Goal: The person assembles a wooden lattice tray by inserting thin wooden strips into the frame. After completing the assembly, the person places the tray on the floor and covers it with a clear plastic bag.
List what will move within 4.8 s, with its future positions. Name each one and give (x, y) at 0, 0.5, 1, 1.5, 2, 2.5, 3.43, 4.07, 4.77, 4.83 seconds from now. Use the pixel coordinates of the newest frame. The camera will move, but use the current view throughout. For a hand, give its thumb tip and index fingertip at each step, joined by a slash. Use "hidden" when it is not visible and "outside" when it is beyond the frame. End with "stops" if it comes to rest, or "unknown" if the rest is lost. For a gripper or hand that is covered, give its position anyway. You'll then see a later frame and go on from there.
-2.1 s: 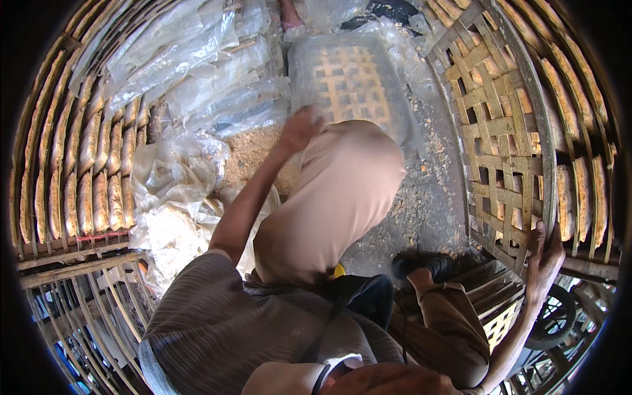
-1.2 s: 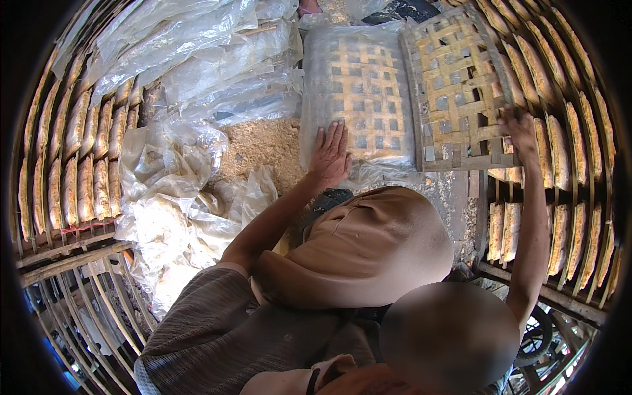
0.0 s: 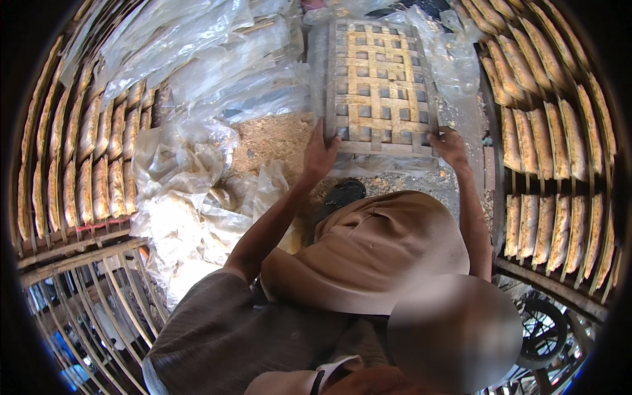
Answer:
clear plastic sheet: (259, 196) (259, 196) (259, 196) (259, 196) (259, 196) (265, 215) (357, 163) (535, 207) (546, 249) (546, 256)
left hand: (334, 139)/(318, 119) (323, 146)/(308, 123) (309, 138)/(309, 125) (361, 138)/(366, 127) (272, 197)/(269, 188) (268, 177)/(255, 179) (423, 91)/(395, 78) (556, 145)/(553, 131) (579, 220)/(580, 203) (578, 233)/(576, 216)
right hand: (430, 138)/(434, 129) (434, 144)/(441, 131) (536, 262)/(542, 250) (454, 366)/(456, 371) (469, 309)/(475, 301) (506, 273)/(506, 264) (472, 166)/(475, 118) (577, 241)/(577, 229) (585, 231)/(586, 221) (590, 236)/(585, 231)

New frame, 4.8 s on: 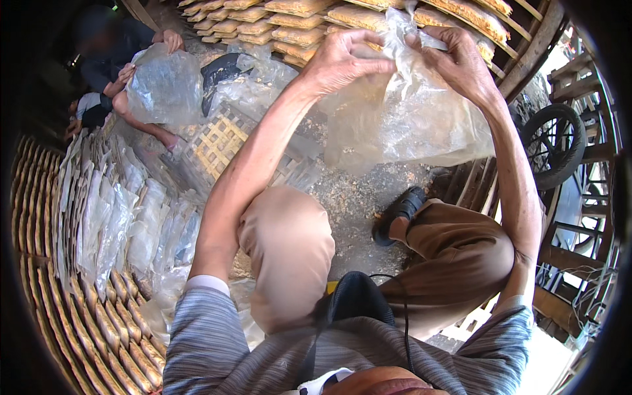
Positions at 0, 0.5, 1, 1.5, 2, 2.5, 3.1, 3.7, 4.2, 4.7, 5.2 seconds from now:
clear plastic sheet: (407, 111) (438, 114) (451, 125) (451, 157) (420, 153) (375, 146) (381, 132) (380, 130) (414, 110) (428, 92) (410, 102)
left hand: (395, 63)/(389, 58) (415, 110)/(408, 91) (408, 123)/(406, 117) (404, 140)/(400, 136) (369, 122)/(367, 120) (378, 99)/(379, 88) (393, 75)/(385, 78) (405, 73)/(400, 76) (400, 101)/(394, 87) (356, 36)/(365, 34) (379, 83)/(378, 76)
right hand: (413, 45)/(420, 49) (463, 40)/(458, 50) (507, 35)/(508, 58) (444, 74)/(462, 34) (455, 118)/(460, 117) (414, 129)/(420, 126) (410, 107)/(420, 111) (405, 90)/(400, 83) (454, 57)/(442, 70) (521, 56)/(531, 38) (476, 16)/(474, 50)

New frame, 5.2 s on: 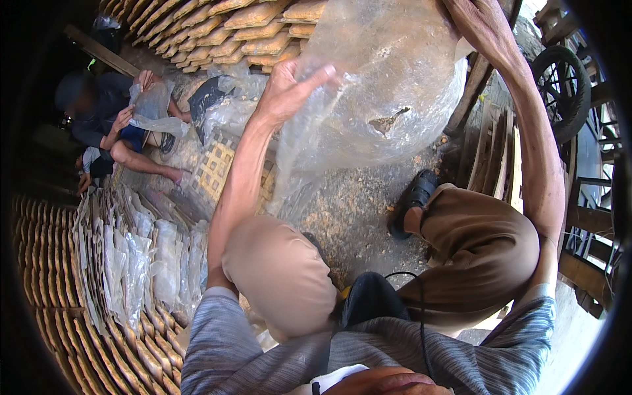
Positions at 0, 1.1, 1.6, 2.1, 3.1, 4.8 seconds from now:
clear plastic sheet: (373, 89) (416, 95) (419, 83) (388, 75) (390, 74) (200, 139)
left hand: (340, 74)/(339, 67) (316, 101)/(317, 102) (328, 109)/(323, 106) (275, 78)/(277, 76) (321, 109)/(320, 108) (118, 164)/(111, 161)

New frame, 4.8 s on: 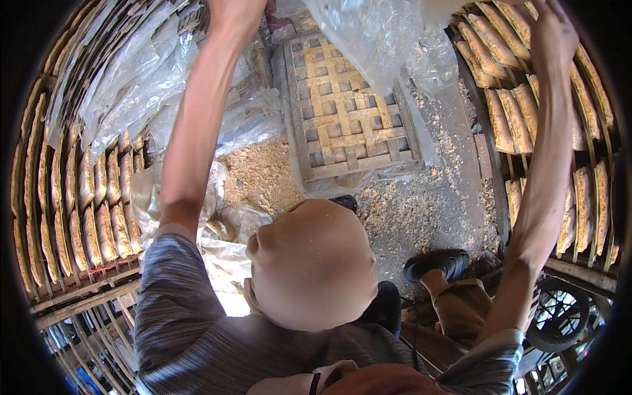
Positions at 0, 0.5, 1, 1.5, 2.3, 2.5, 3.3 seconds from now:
clear plastic sheet: (380, 30) (386, 101) (379, 116) (344, 106) (343, 101) stops
left hand: outside (324, 162)/(328, 160) (356, 67)/(344, 64) (300, 20)/(282, 15) (338, 138)/(318, 113) (342, 137)/(319, 113) (255, 123)/(261, 116)

